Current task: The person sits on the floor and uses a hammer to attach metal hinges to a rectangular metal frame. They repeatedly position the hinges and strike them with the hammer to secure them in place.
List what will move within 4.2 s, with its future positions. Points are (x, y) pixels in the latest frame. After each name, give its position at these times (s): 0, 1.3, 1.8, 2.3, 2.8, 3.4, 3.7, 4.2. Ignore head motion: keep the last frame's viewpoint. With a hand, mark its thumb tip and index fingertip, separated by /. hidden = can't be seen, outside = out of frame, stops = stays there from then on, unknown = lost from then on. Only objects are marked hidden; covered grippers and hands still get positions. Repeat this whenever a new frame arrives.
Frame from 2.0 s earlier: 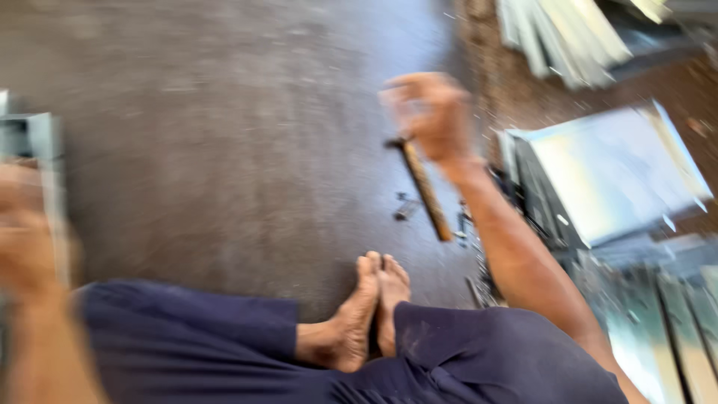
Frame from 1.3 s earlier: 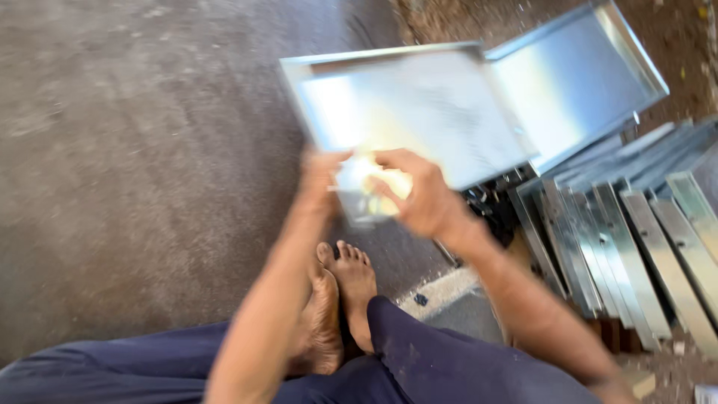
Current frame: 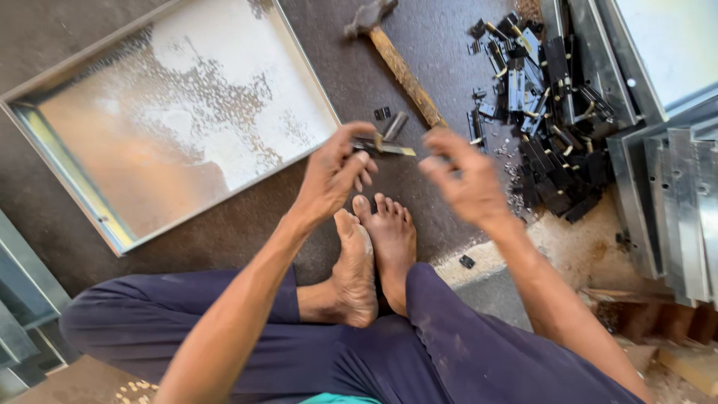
wooden-handled hammer: (398, 67) (398, 67) (398, 67) (398, 67) (398, 67) (398, 67) (398, 67) (378, 128)
black hinge with brass pin: (381, 146) (264, 138) (293, 137) (296, 129) (305, 125) (315, 112) stops
left hand: (354, 149)/(364, 131) (254, 158)/(250, 134) (288, 148)/(286, 140) (298, 139)/(296, 132) (309, 138)/(307, 126) (317, 130)/(309, 117) (320, 120)/(309, 117) (316, 127)/(309, 121)
right hand: (433, 163)/(433, 140) (492, 162)/(501, 151) (506, 148)/(508, 146) (344, 118)/(330, 109) (335, 109)/(319, 80) (334, 119)/(348, 124) (422, 117)/(436, 99) (416, 182)/(417, 184)

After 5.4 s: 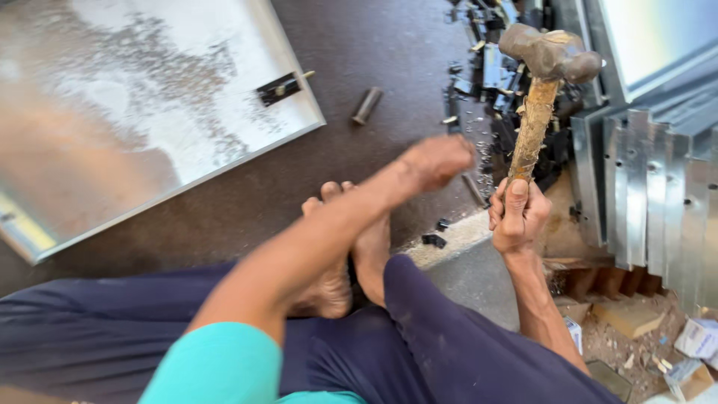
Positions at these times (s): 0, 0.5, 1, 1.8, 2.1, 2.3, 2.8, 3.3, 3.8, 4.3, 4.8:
wooden-handled hammer: (536, 118) (515, 145) (385, 114) (433, 142) (456, 174) (433, 172) (391, 146) (390, 106) (410, 166) (435, 177) (435, 177)
black hinge with brass pin: (278, 89) (278, 89) (278, 89) (278, 89) (278, 89) (278, 89) (278, 89) (278, 89) (282, 88) (285, 87) (264, 62)
thin steel punch rod: (472, 189) (359, 31) (279, 68) (312, 119) (465, 132) stops
short thick steel cylinder: (367, 105) (367, 105) (367, 105) (367, 105) (374, 107) (287, 32) (294, 70) (296, 64) (306, 82) (436, 225) (436, 225)
left hand: (450, 165)/(457, 167) (357, 69)/(365, 51) (289, 68)/(290, 61) (322, 119)/(315, 107) (386, 86)/(372, 47) (300, 60)/(292, 15) (289, 73)/(296, 48) (300, 64)/(299, 38) (302, 80)/(315, 79) (273, 97)/(269, 88) (287, 122)/(264, 102)
right hand: (522, 182)/(500, 196) (511, 202)/(499, 218) (428, 177)/(421, 197) (447, 184)/(448, 203) (464, 211)/(462, 233) (447, 209)/(448, 231) (425, 190)/(423, 205) (417, 158)/(415, 185) (423, 197)/(432, 211) (474, 149)/(483, 140) (468, 161)/(466, 154)

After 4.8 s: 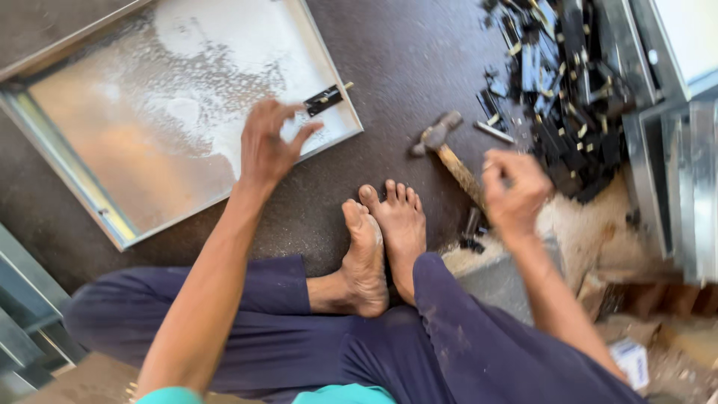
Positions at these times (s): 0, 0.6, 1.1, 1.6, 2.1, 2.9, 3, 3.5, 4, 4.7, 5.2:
rectangular metal tray frame: (179, 110) (172, 104) (173, 120) (153, 124) (127, 126) (67, 120) (67, 120) (67, 120) (67, 120) (102, 116) (122, 113)
wooden-handled hammer: (460, 171) (460, 171) (457, 169) (351, 121) (362, 115) (361, 119) (390, 78) (548, 112) (444, 137) (453, 167) (453, 167)
left hand: (320, 126)/(300, 108) (296, 119)/(269, 112) (310, 139)/(296, 132) (313, 137)/(300, 133) (312, 133)/(302, 128) (316, 65)/(292, 58) (315, 64)/(290, 56) (304, 58)/(293, 48) (326, 45)/(295, 41) unknown
right hand: (496, 161)/(493, 155) (340, 108)/(347, 75) (484, 201)/(498, 201) (396, 173)/(405, 177) (401, 171)/(410, 184) (401, 168)/(408, 184) (417, 165)/(418, 174) (521, 138)/(483, 131) (464, 185)/(473, 188) (310, 133)/(328, 75) (318, 146)/(303, 130)

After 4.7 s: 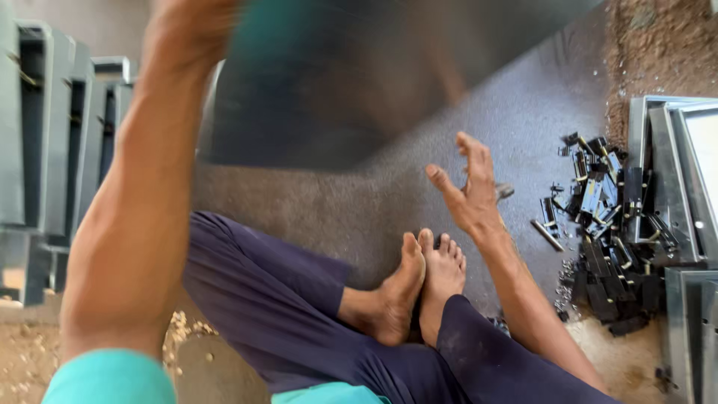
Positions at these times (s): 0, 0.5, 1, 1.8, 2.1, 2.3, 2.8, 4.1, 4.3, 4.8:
rectangular metal tray frame: (346, 101) (354, 106) (336, 128) (324, 134) (320, 135) (320, 133) (330, 137) (349, 111) stops
wooden-handled hammer: (501, 196) (501, 196) (501, 196) (495, 183) (471, 97) (477, 108) (502, 176) (500, 224) stops
black hinge with brass pin: hidden hidden hidden (362, 168) (362, 168) (362, 168) (362, 168) (413, 117) (416, 117) (418, 115)
right hand: (429, 168)/(458, 135) (417, 185)/(416, 168) (596, 204)/(635, 185) (512, 218)/(520, 199) (486, 109)/(505, 108) (498, 131)/(496, 126) (502, 204)/(505, 201) (583, 259)/(586, 262) (561, 204)/(563, 203) (451, 109)/(452, 93)

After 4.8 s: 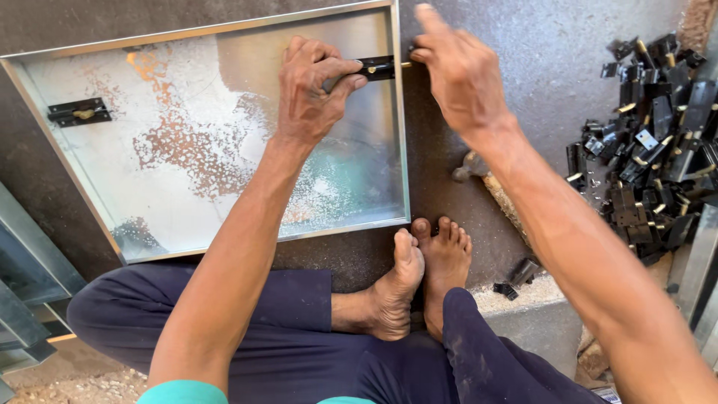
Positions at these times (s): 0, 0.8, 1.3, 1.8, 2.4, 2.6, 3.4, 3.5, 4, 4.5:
wooden-handled hammer: (499, 196) (499, 196) (482, 140) (454, 102) (605, 136) (657, 153) (567, 124) (717, 224) (483, 91) (597, 189)
black hinge with brass pin: (376, 68) (386, 53) (397, 61) (395, 69) stops
thin steel punch rod: (574, 195) (574, 195) (574, 195) (574, 195) (574, 195) (542, 161) (402, 15) (408, 18) outside (584, 180)
short thick steel cylinder: (523, 272) (523, 272) (523, 272) (523, 272) (523, 272) (523, 272) (523, 272) (523, 272) (523, 272) (493, 214)
left hand: (362, 79)/(357, 64) (385, 66)/(370, 50) (386, 74)/(374, 66) (394, 64)/(375, 66) (466, 162)/(488, 155) (519, 178)/(525, 178) (405, 24)/(405, 18) (407, 31)/(407, 21) (388, 17)/(397, 1) (500, 274)/(502, 273)
right hand: (425, 47)/(424, 19) (480, 172)/(512, 147) (488, 211)/(495, 200) (466, 158)/(475, 173) (518, 197)/(550, 200) (553, 211)/(581, 208) (558, 198)/(532, 208) (627, 225)/(591, 221) (491, 149)/(495, 180) (582, 234)/(567, 258)

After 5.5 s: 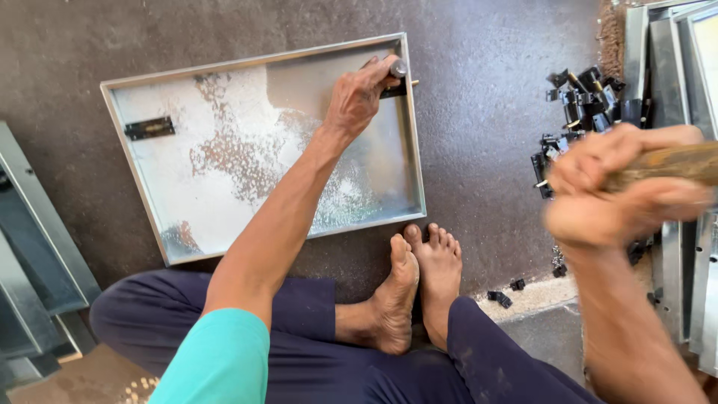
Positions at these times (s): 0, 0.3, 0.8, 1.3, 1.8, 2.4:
wooden-handled hammer: (668, 166) (530, 82) (490, 188) (523, 219) stops
short thick steel cylinder: (398, 71) (393, 58) (402, 91) (539, 181) stops
left hand: (386, 72)/(401, 57) (394, 76)/(399, 53) (380, 82)/(390, 73) (363, 97)/(352, 86) (345, 223)/(326, 212) (345, 164)/(316, 173)
right hand: (553, 177)/(534, 184) (511, 155)/(502, 175) (493, 229)/(502, 240) (561, 213)/(565, 210) (548, 239)/(547, 243) (395, 132)/(405, 111)

